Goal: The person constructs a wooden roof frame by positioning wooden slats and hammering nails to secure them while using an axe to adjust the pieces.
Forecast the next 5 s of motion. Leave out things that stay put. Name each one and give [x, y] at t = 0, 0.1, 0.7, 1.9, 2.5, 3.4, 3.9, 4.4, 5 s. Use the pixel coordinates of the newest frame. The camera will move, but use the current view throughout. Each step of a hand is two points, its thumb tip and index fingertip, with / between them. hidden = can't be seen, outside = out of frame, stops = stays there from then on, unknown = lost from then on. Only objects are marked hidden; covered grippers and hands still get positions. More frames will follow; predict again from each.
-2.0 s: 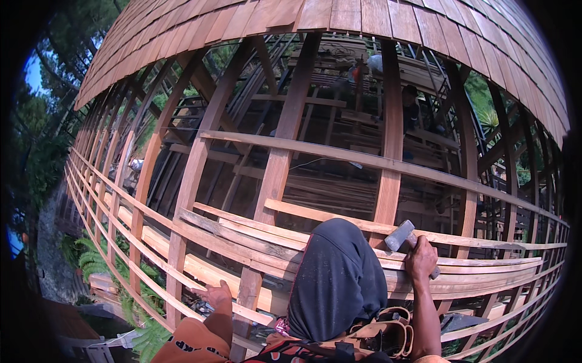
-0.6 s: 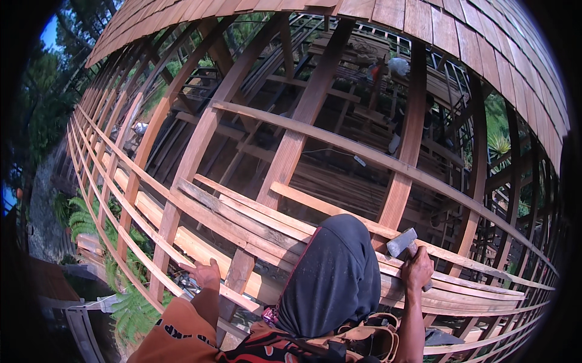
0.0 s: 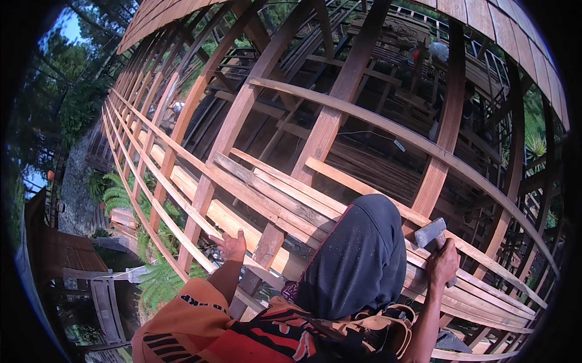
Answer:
small axe with wooden handle: [438, 243] [437, 242] [439, 247] [436, 260] [437, 257] [421, 276] [393, 308] [391, 304] [389, 302]
left hand: [241, 231]/[224, 235] [232, 219]/[214, 226] [225, 154]/[206, 167] [221, 169]/[203, 177] [219, 170]/[202, 176] [310, 166]/[325, 151] [344, 201]/[343, 189] [348, 203]/[348, 189] [345, 201]/[343, 188]
right hand: [440, 251]/[445, 247] [439, 249]/[444, 246] [437, 258]/[445, 253] [437, 271]/[445, 261] [434, 266]/[444, 261] [415, 288]/[428, 285] [388, 299]/[394, 302] [384, 296]/[394, 300] [381, 296]/[388, 296]

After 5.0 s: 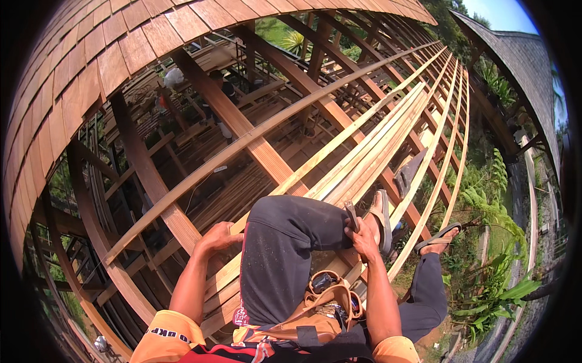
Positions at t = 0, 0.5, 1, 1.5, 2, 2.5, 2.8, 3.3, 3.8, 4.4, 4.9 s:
small axe with wooden handle: [354, 222] [343, 221] [340, 215] [337, 211] [338, 208] [344, 211] [332, 238] [343, 222] [339, 208] [318, 181] [317, 181]
left hand: [248, 238]/[236, 236] [238, 232]/[228, 228] [316, 316]/[315, 313] [291, 319]/[290, 316] [319, 312]/[317, 307] [315, 322]/[316, 319] [274, 302]/[266, 301] [283, 162]/[284, 160] [294, 173]/[291, 173] stops
right hand: [346, 229]/[348, 223] [340, 224]/[349, 228] [340, 220]/[346, 221] [334, 218]/[340, 219] [334, 214]/[341, 215] [337, 214]/[344, 220] [323, 245]/[329, 248] [334, 229]/[332, 235] [334, 230]/[340, 216] [316, 204]/[320, 188] [315, 203]/[320, 184]

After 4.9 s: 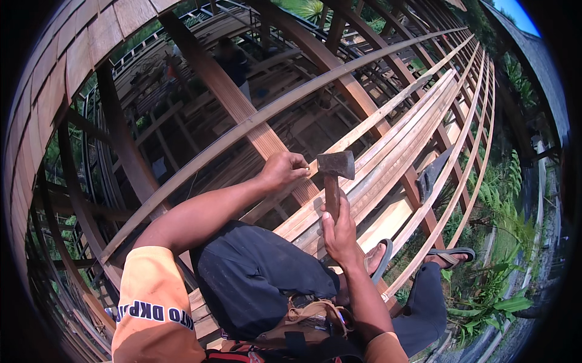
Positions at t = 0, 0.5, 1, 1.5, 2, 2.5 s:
small axe with wooden handle: [333, 186] [365, 172] [380, 183] [363, 205] [360, 168] [349, 174]
long pale wooden slat: [350, 138] [350, 138] [350, 138] [340, 149] [336, 150] [333, 153]
left hand: [308, 172]/[304, 167] [306, 177]/[304, 174] [269, 165]/[265, 162] [249, 237]/[244, 235] [242, 235]/[239, 226] [240, 233]/[237, 222]
right hand: [328, 213]/[335, 190] [348, 204]/[358, 180] [363, 212]/[375, 188] [350, 230]/[362, 209] [349, 199]/[363, 175] [343, 207]/[353, 185]

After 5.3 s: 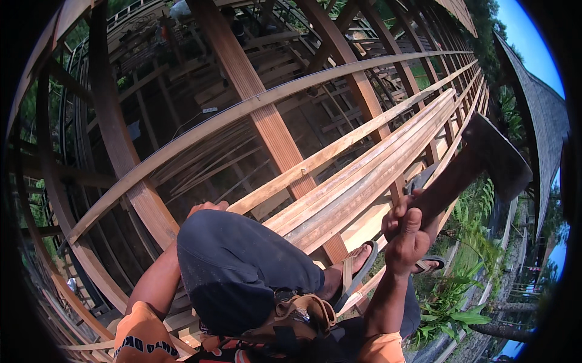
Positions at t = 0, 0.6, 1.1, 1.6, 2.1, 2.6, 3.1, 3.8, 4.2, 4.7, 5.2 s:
small axe with wooden handle: [455, 180] [511, 204] [420, 178] [342, 186] [318, 197] [319, 206] [324, 197] [371, 244] [363, 249] [372, 240] [376, 263]
long pale wooden slat: hidden hidden [340, 149] [346, 148] [343, 149] [344, 151] [349, 146] [352, 142] stops
right hand: [415, 209]/[416, 193] [479, 219]/[474, 192] [387, 216]/[389, 205] [329, 228]/[332, 225] [314, 236]/[317, 232] [309, 240]/[313, 238] [325, 227]/[329, 229] [360, 277]/[365, 281] [355, 281]/[361, 282] [361, 271]/[364, 275] [355, 291]/[355, 286]

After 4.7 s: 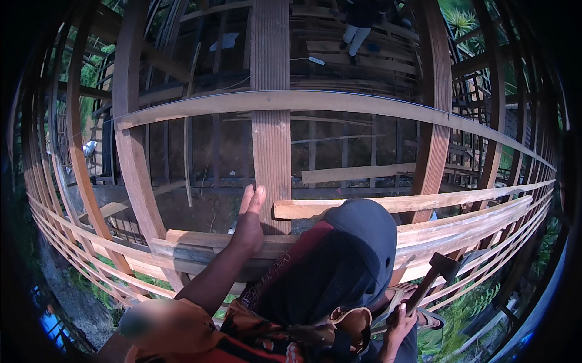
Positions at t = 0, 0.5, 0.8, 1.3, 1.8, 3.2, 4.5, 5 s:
small axe with wooden handle: [427, 284] [416, 303] [426, 327] [432, 334] [435, 328] hidden [436, 287] [459, 305]
left hand: [257, 189]/[260, 183] [363, 289]/[361, 247] [366, 354]/[376, 338] [437, 186]/[420, 180] [401, 122]/[386, 121] [305, 309]/[310, 310] [342, 336]/[348, 330] [400, 327]/[401, 324]
right hand: [405, 304]/[402, 307] [390, 318]/[388, 313] [404, 335]/[407, 328] [417, 344]/[415, 335] [426, 340]/[423, 329] [406, 257]/[402, 253] [431, 301]/[439, 288] [443, 316]/[449, 308]

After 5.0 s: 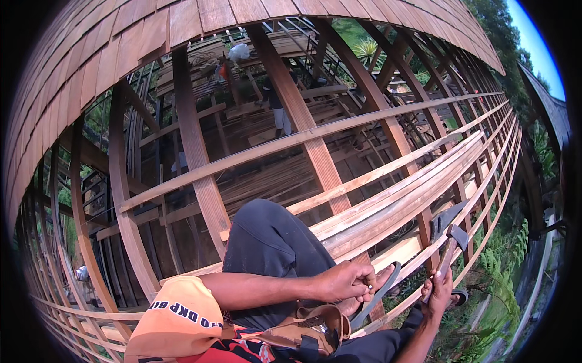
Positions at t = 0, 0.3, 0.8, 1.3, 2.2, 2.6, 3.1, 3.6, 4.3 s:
small axe with wooden handle: [449, 252] [490, 284] [452, 288] [447, 284] [447, 284] [443, 280] stops
left hand: [368, 292]/[368, 290] [363, 293]/[364, 290] [355, 294]/[358, 290] [354, 294]/[358, 289] unknown
right hand: [439, 272]/[443, 263] [469, 282]/[477, 273] [466, 275]/[459, 272] [460, 271]/[455, 267] [457, 269]/[452, 267] [454, 266]/[449, 264] [451, 264]/[445, 262] [448, 262]/[444, 261] [446, 261]/[442, 260]

